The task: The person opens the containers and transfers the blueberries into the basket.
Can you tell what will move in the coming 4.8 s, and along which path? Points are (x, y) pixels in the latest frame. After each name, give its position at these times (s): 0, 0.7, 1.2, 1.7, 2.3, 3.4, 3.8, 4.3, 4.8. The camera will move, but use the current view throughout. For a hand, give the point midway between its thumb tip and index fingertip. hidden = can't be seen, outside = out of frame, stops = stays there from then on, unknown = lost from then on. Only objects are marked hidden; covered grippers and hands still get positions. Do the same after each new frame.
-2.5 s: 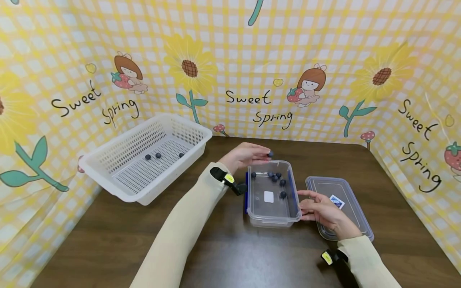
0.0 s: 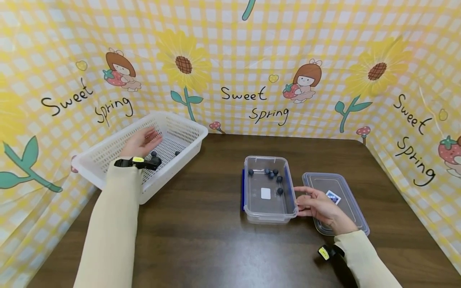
blueberry: (279, 191) (279, 191) (279, 191) (279, 191) hidden (283, 183) (274, 169) (243, 142) (195, 123)
left hand: (150, 127) (223, 143) (253, 160) (271, 179) (277, 192) (275, 183) (264, 168) (234, 141) (189, 123)

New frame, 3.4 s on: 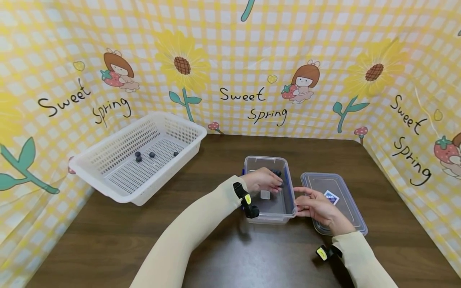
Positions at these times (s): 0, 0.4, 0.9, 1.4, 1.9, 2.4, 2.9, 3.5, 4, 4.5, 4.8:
blueberry: (282, 183) (273, 169) (243, 143) (194, 124) (158, 132) (141, 144) (136, 161) (129, 188) (129, 188) hidden hidden
left hand: (274, 183) (263, 168) (233, 142) (188, 124) (152, 131) (135, 142) unknown

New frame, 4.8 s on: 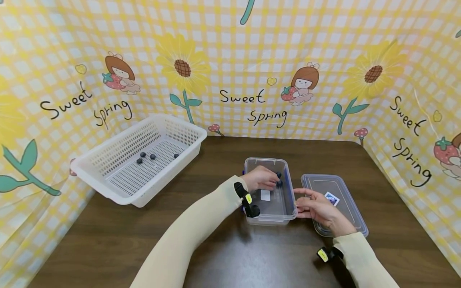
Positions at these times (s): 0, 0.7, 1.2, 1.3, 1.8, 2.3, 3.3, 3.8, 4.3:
blueberry: (279, 184) (281, 187) (282, 180) (282, 176) (258, 145) (227, 127) (138, 136) (123, 146) (137, 156)
left hand: (270, 178) (276, 184) (277, 176) (276, 172) (252, 142) (220, 123) (133, 133) (119, 141) unknown

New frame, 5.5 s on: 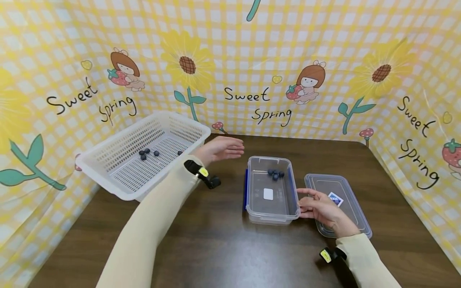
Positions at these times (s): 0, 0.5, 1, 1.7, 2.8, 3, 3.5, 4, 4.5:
blueberry: (275, 176) (275, 176) (275, 176) (275, 176) (284, 182) (285, 183) (285, 176) (273, 160) (238, 139)
left hand: (233, 143) (259, 159) (266, 169) (269, 173) (278, 181) (279, 182) (280, 173) (265, 158) (232, 136)

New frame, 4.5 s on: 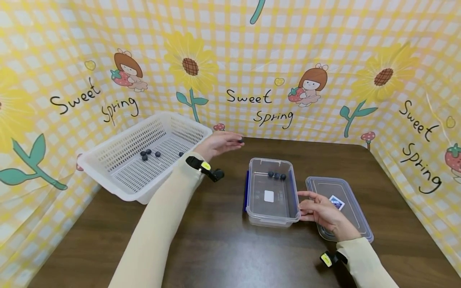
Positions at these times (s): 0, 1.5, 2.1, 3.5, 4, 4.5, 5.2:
blueberry: (240, 141) (154, 133) hidden (171, 147) stops
blueberry: (271, 174) (271, 174) (271, 174) (271, 174) (271, 174) (276, 177) (283, 180)
left hand: (234, 137) (148, 130) (162, 127) (268, 165) (268, 170) (271, 176) (278, 178)

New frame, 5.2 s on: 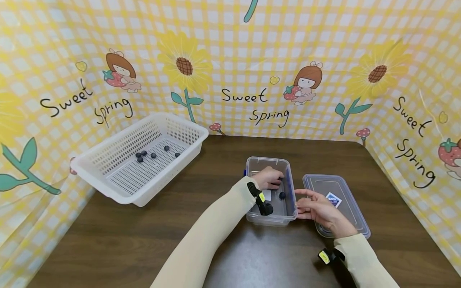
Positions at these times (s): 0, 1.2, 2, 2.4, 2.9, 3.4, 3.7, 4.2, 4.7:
blueberry: (280, 178) (276, 161) (217, 129) (182, 127) (150, 136) (164, 145) stops
left hand: (275, 177) (268, 160) (210, 130) (178, 128) (146, 134) unknown

